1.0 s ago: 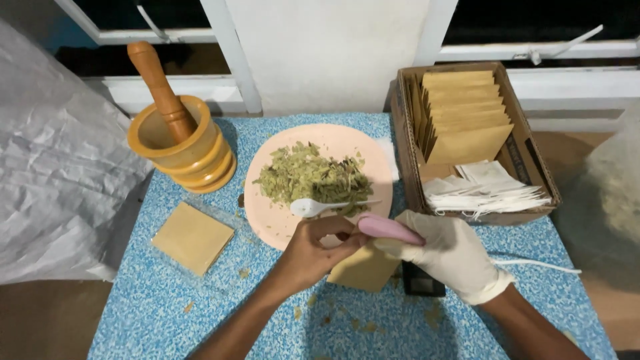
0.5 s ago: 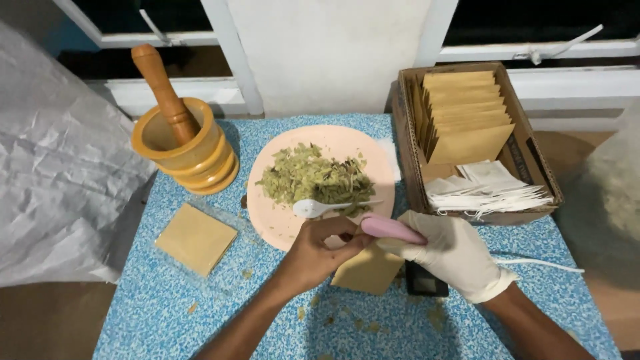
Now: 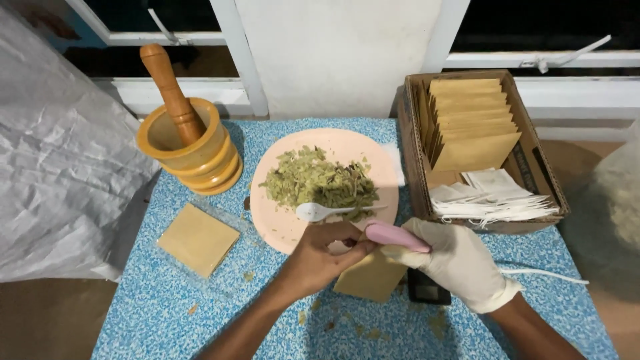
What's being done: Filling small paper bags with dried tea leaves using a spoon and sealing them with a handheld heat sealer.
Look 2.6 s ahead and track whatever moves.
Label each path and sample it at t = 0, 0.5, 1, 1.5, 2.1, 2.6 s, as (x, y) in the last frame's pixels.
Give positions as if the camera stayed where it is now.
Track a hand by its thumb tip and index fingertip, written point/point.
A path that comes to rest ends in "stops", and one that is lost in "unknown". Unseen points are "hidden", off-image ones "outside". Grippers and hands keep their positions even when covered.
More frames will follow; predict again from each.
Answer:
pink handheld heat sealer: (397, 238) (397, 234) (402, 225) (407, 225) (410, 220) (416, 214)
small brown paper bag: (372, 272) (371, 270) (372, 255) (375, 253) (377, 250) (381, 241)
left hand: (371, 244)/(376, 240) (369, 242)/(375, 238) (366, 237)/(369, 236) (359, 229)/(362, 231) (358, 230)/(361, 225) (359, 237)/(361, 236)
right hand: (387, 252)/(417, 255) (387, 250)/(419, 253) (396, 237)/(419, 244) (398, 236)/(428, 245) (401, 237)/(409, 231) (407, 225)/(425, 230)

